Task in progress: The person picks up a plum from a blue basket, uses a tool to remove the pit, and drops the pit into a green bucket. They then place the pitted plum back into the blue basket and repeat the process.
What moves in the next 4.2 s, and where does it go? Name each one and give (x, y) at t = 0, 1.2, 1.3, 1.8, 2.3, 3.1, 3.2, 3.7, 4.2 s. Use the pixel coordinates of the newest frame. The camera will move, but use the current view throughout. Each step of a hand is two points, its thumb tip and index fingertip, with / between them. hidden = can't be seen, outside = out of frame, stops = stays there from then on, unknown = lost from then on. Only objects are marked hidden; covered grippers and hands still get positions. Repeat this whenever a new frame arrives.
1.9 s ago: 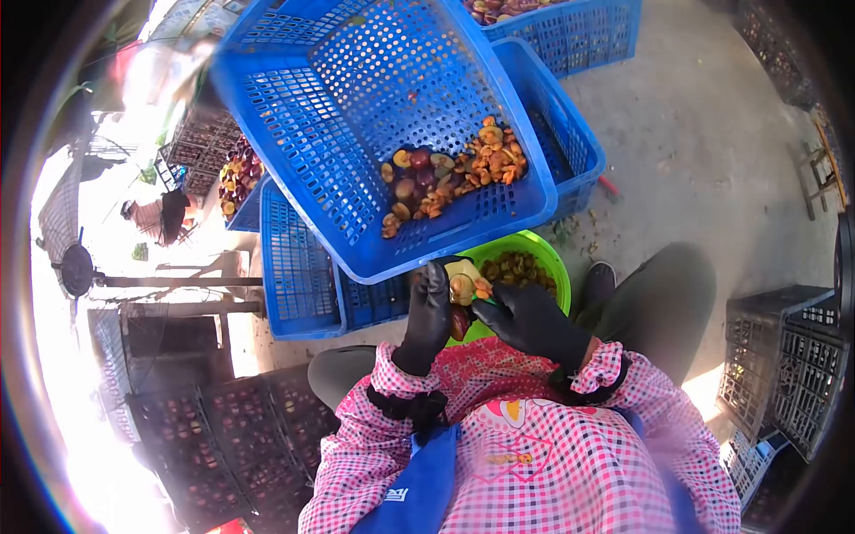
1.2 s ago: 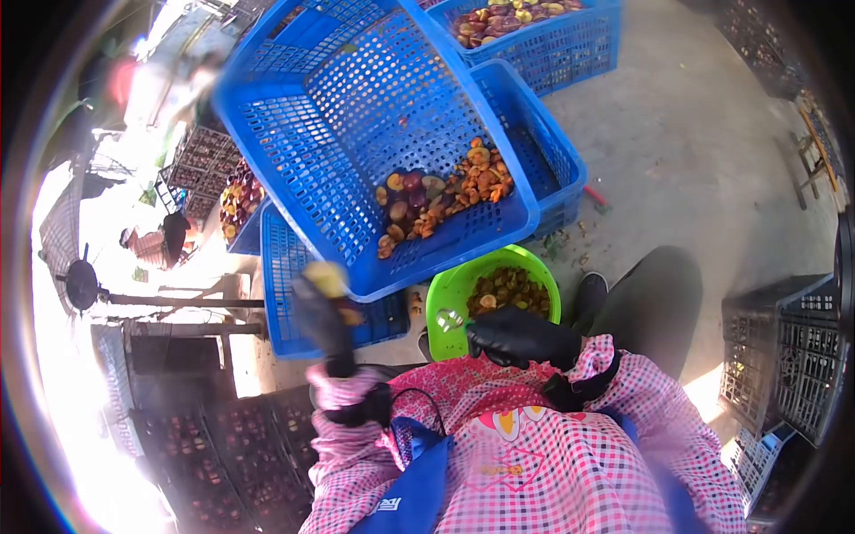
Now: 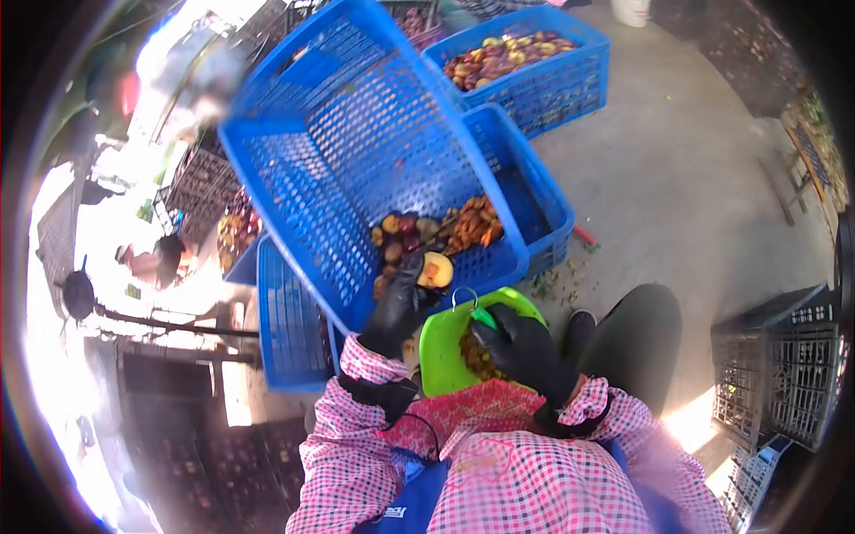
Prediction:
green-handled pitting tool: (477, 311) (470, 363) (463, 357) (482, 331) (488, 306) (470, 332) (471, 331) (475, 353) (459, 371)
plum half: (434, 271) (441, 292) (426, 262) hidden hidden (455, 357) (456, 357) hidden hidden
plum half: hidden hidden hidden hidden (440, 230) (455, 321) (456, 321) (462, 321) hidden
left hand: (413, 254)/(438, 255) (404, 268)/(456, 290) (377, 232)/(432, 241) (490, 227)/(493, 226) (441, 230)/(439, 225) (429, 305)/(463, 307) (429, 308)/(463, 305) (432, 297)/(471, 315) (279, 300)/(297, 307)
right hand: (475, 332)/(484, 319) (476, 355)/(471, 389) (472, 361)/(472, 388) (482, 344)/(480, 356) (482, 322)/(480, 329) (471, 347)/(482, 344) (471, 347)/(482, 345) (474, 342)/(472, 372) (459, 389)/(473, 381)

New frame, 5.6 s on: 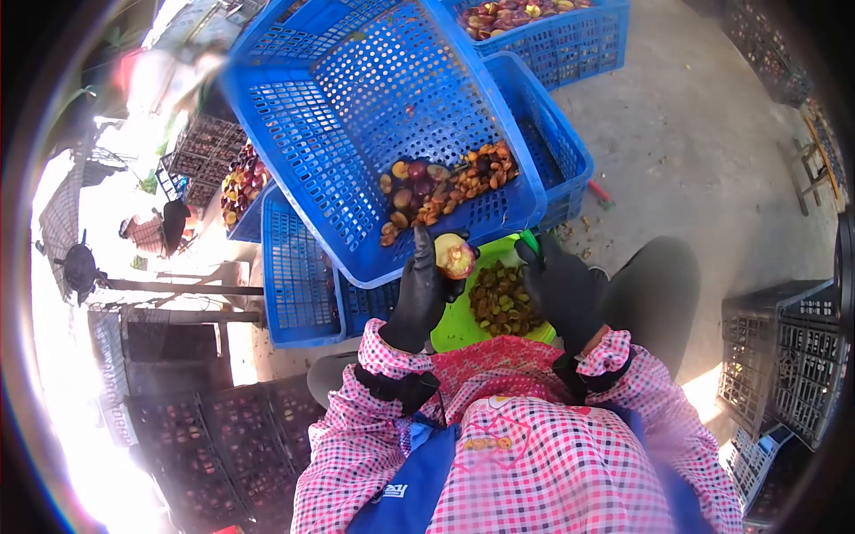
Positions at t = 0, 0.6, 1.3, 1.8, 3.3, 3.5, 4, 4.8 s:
green-handled pitting tool: (528, 239) (488, 281) (481, 309) (495, 280) (474, 280) (477, 278) (483, 292) (473, 304)
plum half: (453, 256) (475, 265) (475, 268) hidden (453, 309) (457, 308) (455, 319) hidden
plum half: hidden hidden hidden hidden (455, 268) (459, 265) (473, 281) hidden
left hand: (421, 232)/(467, 247) (441, 237)/(483, 250) (419, 238)/(485, 250) (474, 156)/(474, 155) (421, 253)/(460, 250) (427, 247)/(467, 253) (448, 247)/(482, 266) (394, 170)/(380, 170)
right hand: (519, 252)/(533, 253) (484, 291)/(495, 300) (487, 296)/(490, 335) (497, 289)/(494, 315) (475, 298)/(486, 292) (479, 294)/(488, 290) (488, 296)/(502, 328) (475, 320)/(484, 318)

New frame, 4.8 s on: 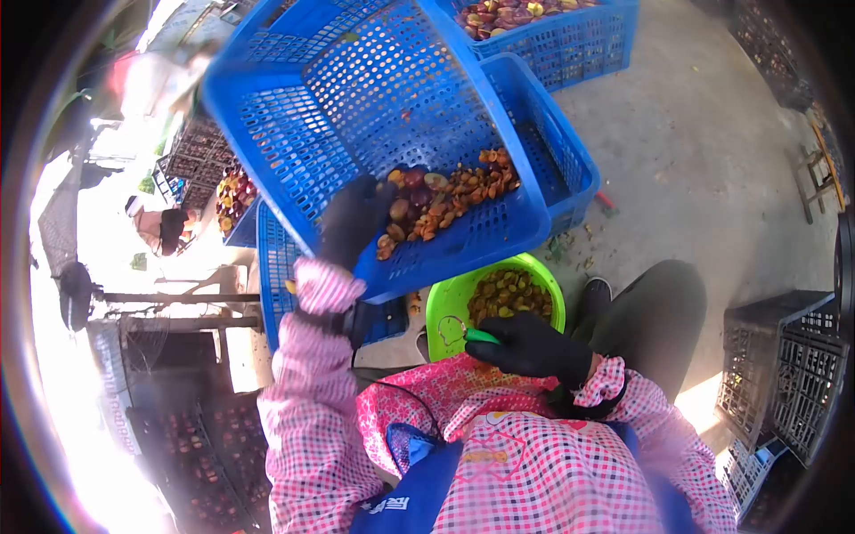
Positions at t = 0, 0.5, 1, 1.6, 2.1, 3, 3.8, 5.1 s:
green-handled pitting tool: (470, 334) (493, 297) (488, 299) (479, 323) (479, 332) (511, 259) (481, 324) (471, 337)
plum half: hidden (443, 186) (457, 291) (460, 308) (400, 219) (457, 307) (466, 350) hidden
plum half: hidden hidden hidden (420, 184) (420, 184) (474, 272) (466, 313) hidden
left hand: (388, 187)/(374, 185) (446, 187)/(436, 172) (466, 286)/(464, 263) (401, 261)/(467, 285) (378, 183)/(411, 193) (447, 256)/(479, 259) (434, 288)/(470, 288) (316, 228)/(292, 220)
right hand: (473, 352)/(482, 346) (485, 319)/(494, 310) (485, 315)/(496, 310) (475, 336)/(483, 339) (487, 333)/(486, 372) (508, 279)/(491, 280) (483, 339)/(496, 340) (473, 355)/(485, 353)

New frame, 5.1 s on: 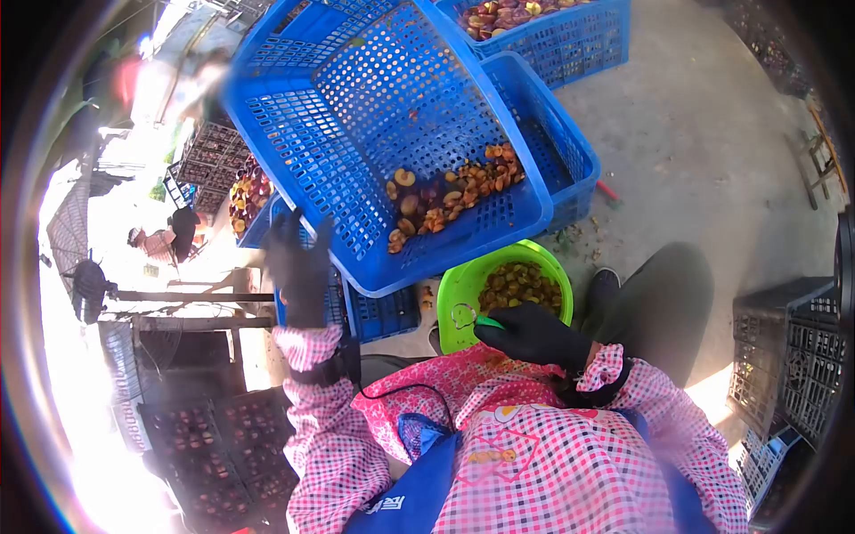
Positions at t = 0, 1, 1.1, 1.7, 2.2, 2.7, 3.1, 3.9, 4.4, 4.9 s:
green-handled pitting tool: (480, 319) (491, 291) (487, 295) (485, 303) (485, 300) (482, 303) (482, 309) (491, 301) (492, 274) (486, 298)
plum half: hidden (469, 284) (461, 289) (469, 289) (468, 285) (466, 285) (472, 288) (453, 288) (443, 288) (463, 323)
plum half: hidden hidden hidden hidden hidden hidden hidden hidden (464, 254) (463, 284)
left hand: (330, 218)/(307, 211) (432, 260)/(479, 272) (428, 264)/(475, 274) (432, 250)/(484, 277) (417, 257)/(482, 267) (411, 256)/(464, 259) (426, 237)/(486, 276) (436, 190)/(432, 185) (435, 228)/(472, 242) (428, 270)/(474, 273)
right hand: (482, 336)/(494, 336) (489, 310)/(501, 302) (487, 312)/(500, 305) (484, 316)/(495, 322) (480, 312)/(491, 333) (481, 318)/(487, 308) (487, 319)/(495, 341) (492, 316)/(498, 323) (491, 293)/(501, 281) (487, 313)/(494, 304)

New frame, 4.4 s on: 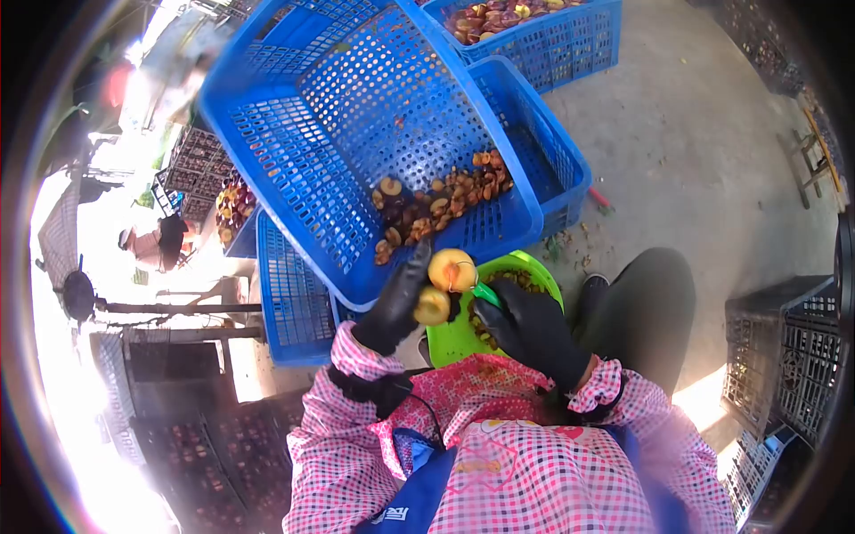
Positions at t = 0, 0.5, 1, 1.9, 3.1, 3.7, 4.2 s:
green-handled pitting tool: (481, 291) (475, 315) (478, 313) (465, 348) (466, 340) (504, 292) (514, 289)
plum half: (430, 306) (451, 341) (459, 335) hidden (319, 335) hidden hidden
plum half: (452, 270) (451, 301) (464, 299) (453, 310) (301, 301) hidden hidden
left hand: (421, 244)/(460, 257) (414, 288)/(462, 288) (436, 278)/(469, 289) (415, 290)/(467, 295) (300, 300)/(317, 294) (448, 197)/(448, 202) (495, 179)/(493, 196)
right hand: (480, 310)/(489, 297) (476, 332)/(484, 321) (479, 324)/(492, 344) (472, 341)/(483, 378) (460, 362)/(469, 343) (493, 310)/(500, 296) (501, 305)/(509, 292)

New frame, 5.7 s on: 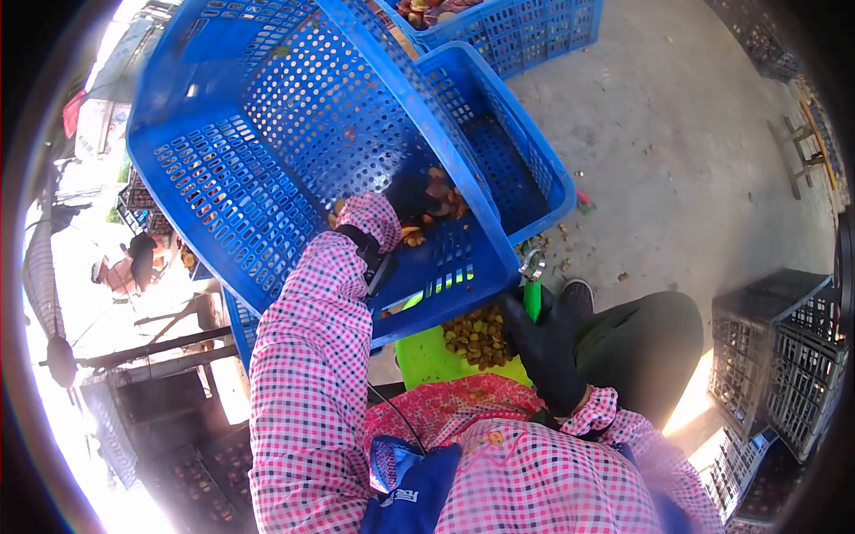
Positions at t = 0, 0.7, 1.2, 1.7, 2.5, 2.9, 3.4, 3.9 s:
green-handled pitting tool: (533, 286) (455, 359) (444, 375) (442, 393) (457, 375) (461, 378) (491, 326) (449, 383)
plum half: hidden (427, 342) (425, 357) (432, 378) hidden hidden (448, 387) (430, 398)
plum half: hidden (398, 267) (398, 267) (398, 267) hidden hidden (456, 345) (431, 360)
left hand: (445, 197)/(453, 191) (407, 362)/(428, 318) (386, 338)/(432, 336) (386, 360)/(444, 348) (428, 223)/(442, 214) (413, 225)/(422, 211) (436, 335)/(463, 330) (391, 344)/(437, 340)
right hand: (504, 299)/(504, 302) (454, 380)/(461, 363) (443, 396)/(457, 380) (451, 402)/(462, 421) (455, 398)/(468, 387) (455, 396)/(465, 383) (468, 358)/(484, 329) (448, 402)/(468, 386)

